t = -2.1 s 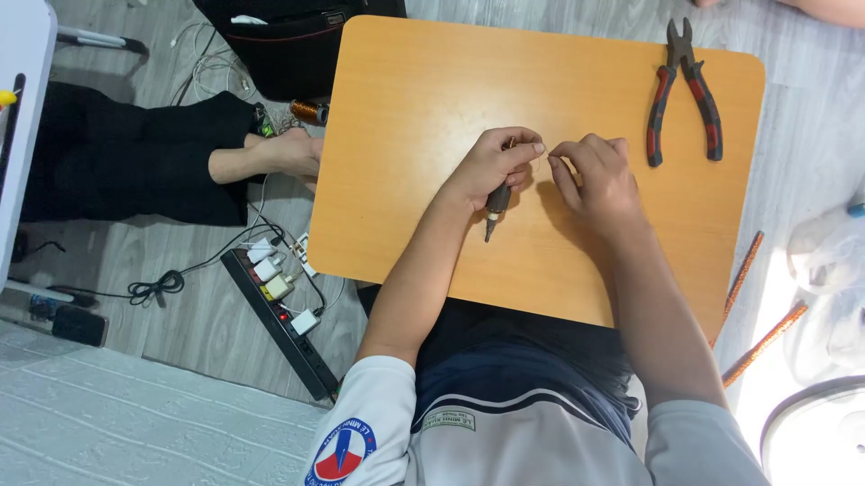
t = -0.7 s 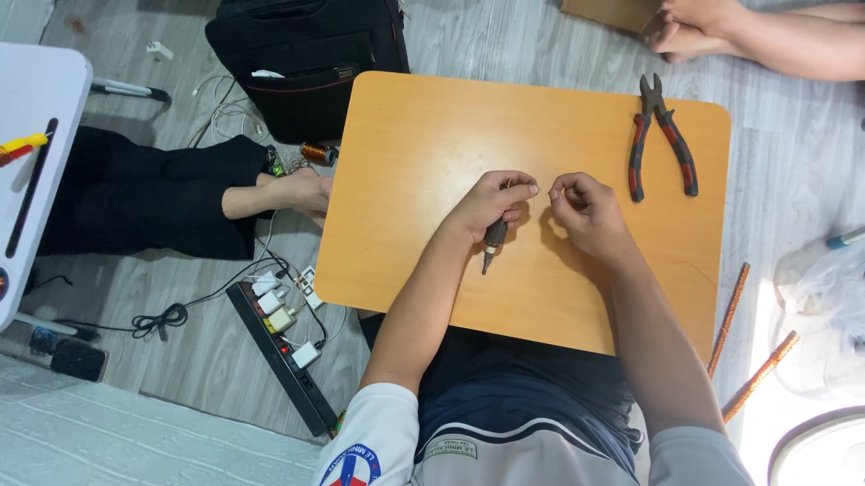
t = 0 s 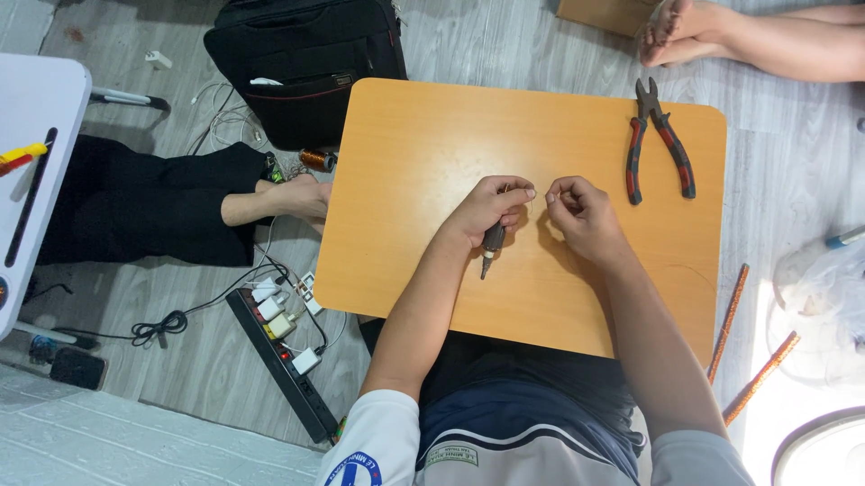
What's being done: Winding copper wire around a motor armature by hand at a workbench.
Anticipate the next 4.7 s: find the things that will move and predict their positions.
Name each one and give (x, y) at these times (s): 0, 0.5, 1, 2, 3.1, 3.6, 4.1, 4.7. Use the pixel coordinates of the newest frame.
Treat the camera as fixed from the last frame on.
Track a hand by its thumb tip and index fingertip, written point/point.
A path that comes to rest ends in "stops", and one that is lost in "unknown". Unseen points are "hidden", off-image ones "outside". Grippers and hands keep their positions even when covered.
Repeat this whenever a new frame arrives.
motor armature with copper coil: (495, 234) (495, 233) (495, 234) (495, 218) stops
left hand: (535, 194)/(531, 197) (535, 194)/(531, 197) (535, 194)/(531, 198) (529, 169)/(532, 176) (515, 167)/(521, 169) (512, 162)/(518, 166) (510, 160)/(518, 163) (514, 159)/(525, 164)
right hand: (551, 199)/(551, 203) (551, 198)/(554, 201) (552, 198)/(554, 201) (589, 176)/(588, 178) (585, 185)/(587, 192) (588, 185)/(586, 189) (592, 180)/(592, 186) (600, 178)/(599, 182)

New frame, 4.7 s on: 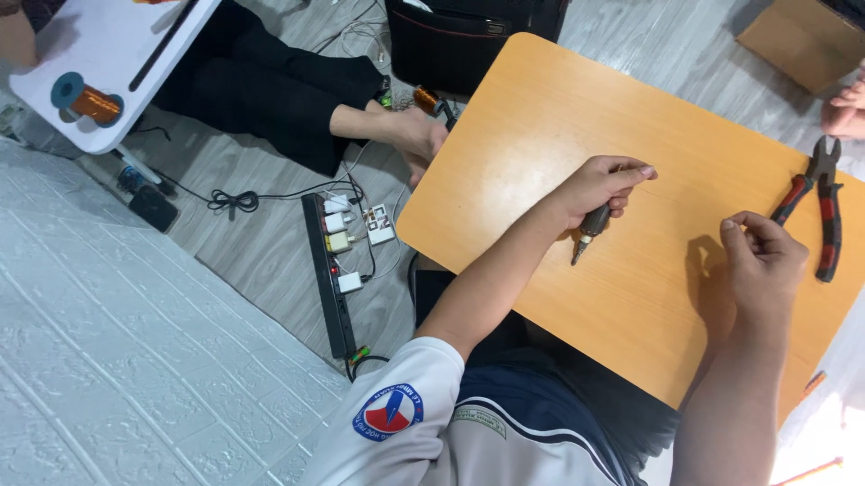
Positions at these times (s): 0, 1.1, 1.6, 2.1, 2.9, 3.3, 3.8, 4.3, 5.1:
motor armature with copper coil: (596, 219) (600, 218) (596, 230) (597, 238) stops
thin copper wire strand: hidden hidden (699, 211) (698, 219) (667, 233) (659, 231) (664, 223) (658, 221) (656, 224)
left hand: (649, 171)/(657, 180) (621, 138)/(651, 187) (661, 203)/(666, 196) (666, 217)/(664, 217) (652, 229)/(644, 230) (649, 229)/(647, 231) (661, 222)/(654, 228) (645, 217)/(645, 222) (651, 222)/(647, 228)
right hand: (730, 224)/(726, 228) (742, 222)/(739, 226) (750, 219)/(740, 227) (729, 219)/(723, 225) (692, 223)/(706, 210) (670, 227)/(669, 233) (674, 227)/(665, 228) (666, 229)/(666, 228) (666, 229)/(663, 228)

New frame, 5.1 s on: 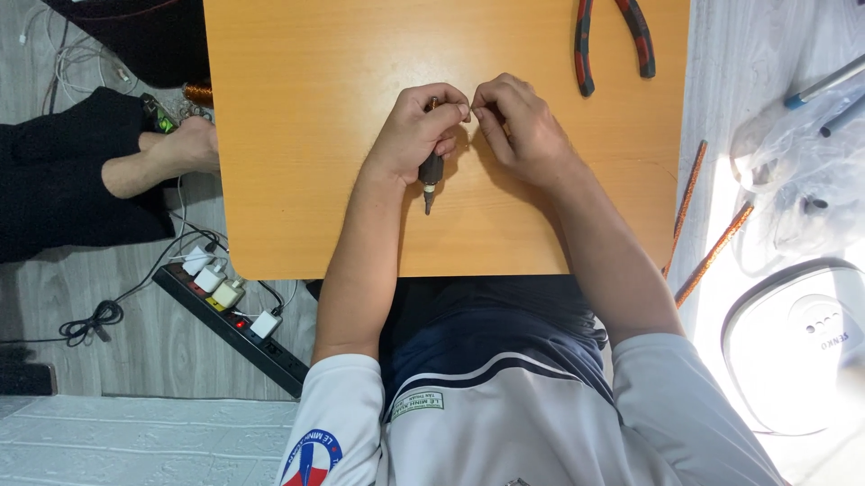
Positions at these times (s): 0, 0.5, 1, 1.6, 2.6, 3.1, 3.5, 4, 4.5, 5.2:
motor armature with copper coil: (431, 162) (434, 162) (434, 160) (424, 153) (412, 146) (409, 149) (413, 159) (418, 135) (418, 147) (426, 172)
thin copper wire strand: (472, 109) (471, 114) (472, 107) (472, 97) (485, 78) (485, 77) (508, 64) hidden hidden (497, 83)
left hand: (467, 109)/(466, 119) (464, 110)/(464, 117) (467, 104)/(467, 113) (453, 98)/(448, 105) (407, 62)/(435, 81) (422, 72)/(436, 73) (451, 98)/(472, 82) (423, 67)/(440, 47) (427, 71)/(452, 52) (468, 104)/(494, 97)
right hand: (483, 109)/(480, 110) (493, 112)/(479, 116) (475, 110)/(472, 116) (495, 100)/(491, 101) (544, 63)/(543, 66) (546, 62)/(542, 65) (559, 42)/(552, 51) (559, 42)/(551, 56) (557, 42)/(547, 54) (507, 63)/(514, 93)

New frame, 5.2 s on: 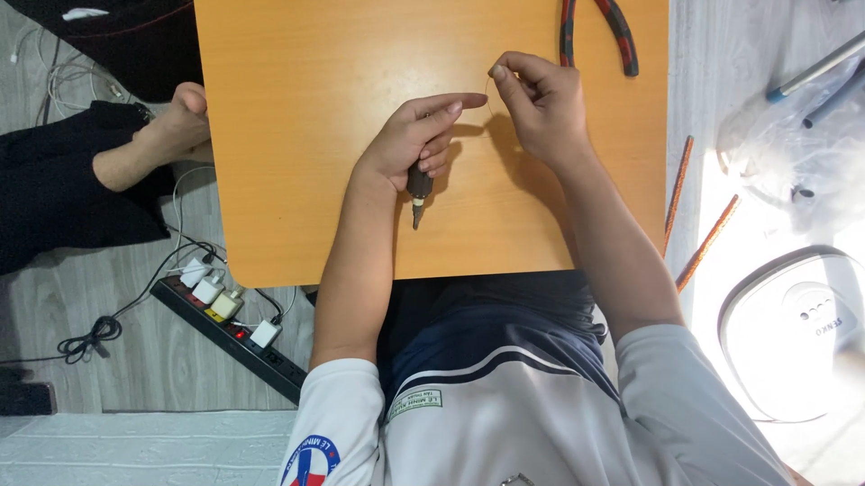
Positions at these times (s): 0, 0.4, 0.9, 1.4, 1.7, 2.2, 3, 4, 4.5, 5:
thin copper wire strand: (487, 86) (475, 100) (468, 106) (465, 110) (466, 112) (466, 116) (467, 133) (463, 120) stops
left hand: (459, 108)/(484, 100) (477, 124)/(480, 123) (456, 111)/(460, 123) (463, 114)/(464, 126) (463, 114)/(460, 127) (459, 127)/(460, 134) (460, 136)/(460, 144) (454, 124)/(457, 138) (455, 127)/(453, 137) (448, 121)/(449, 131)
right hand: (496, 68)/(503, 96) (481, 79)/(484, 100) (478, 103)/(477, 97) (472, 107)/(475, 114) (477, 99)/(482, 113) (473, 98)/(464, 118) (474, 121)/(472, 129) (473, 115)/(474, 123) (465, 121)/(465, 124) (473, 122)/(474, 127)

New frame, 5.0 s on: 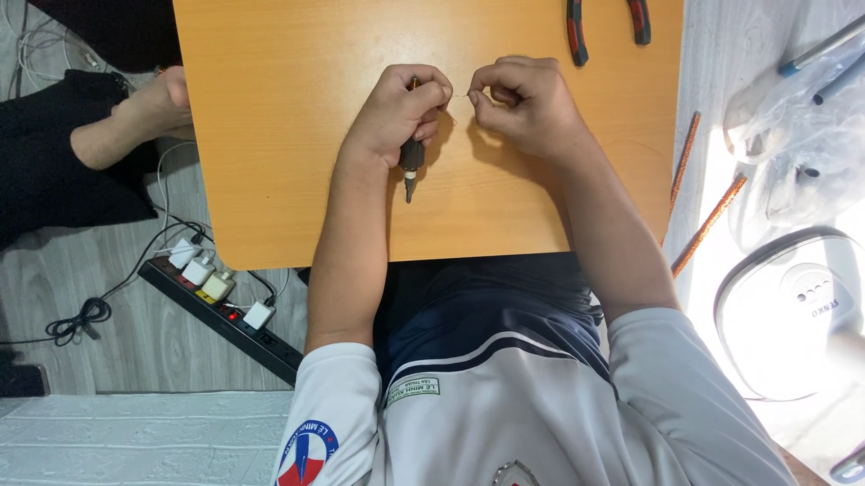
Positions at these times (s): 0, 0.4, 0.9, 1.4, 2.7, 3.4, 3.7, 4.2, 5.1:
motor armature with copper coil: (412, 147) (404, 135) (403, 127) (405, 129) (415, 133) (425, 140) (425, 134) (437, 115) (438, 106)
thin copper wire strand: (459, 96) (476, 58) (492, 40) (481, 52) (478, 35) (451, 67) (449, 71) (460, 62) (462, 54)
left hand: (448, 92)/(449, 103) (410, 31)/(437, 70) (361, 18)/(433, 21) (380, 23)/(406, 38) (378, 33)/(408, 47) (404, 50)/(440, 40) (447, 92)/(426, 70) (457, 70)/(429, 65) (450, 47)/(430, 62)
right hand: (475, 93)/(476, 99) (520, 48)/(520, 53) (561, 15)/(561, 34) (544, 37)/(545, 51) (515, 42)/(513, 11) (453, 74)/(451, 58) (454, 73)/(447, 68) (466, 57)/(470, 58) (473, 52)/(481, 56)

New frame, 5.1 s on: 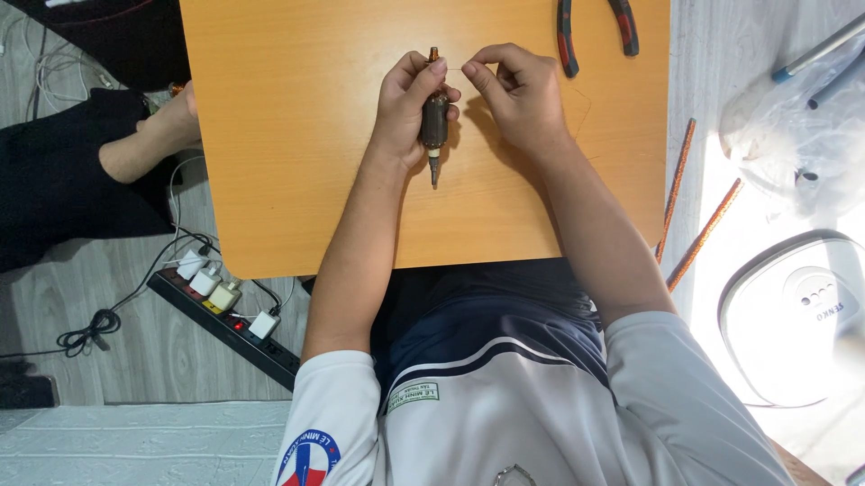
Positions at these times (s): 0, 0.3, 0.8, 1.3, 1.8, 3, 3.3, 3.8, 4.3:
motor armature with copper coil: (434, 119) (434, 115) (428, 108) (432, 106) (434, 106) (443, 102) (443, 102) (436, 106) (430, 113)
left hand: (443, 62)/(425, 77) (434, 59)/(445, 72) (417, 44)/(449, 74) (442, 63)/(451, 69) (452, 74)/(439, 71) (445, 61)/(462, 64) (443, 59)/(457, 59) (437, 58)/(448, 66) (435, 65)/(436, 73)
right hand: (466, 67)/(474, 70) (472, 61)/(480, 68) (480, 59)/(488, 71) (481, 60)/(483, 66) (480, 63)/(479, 66) (471, 59)/(470, 65) (473, 60)/(468, 60) (466, 62)/(467, 83) (467, 63)/(476, 90)

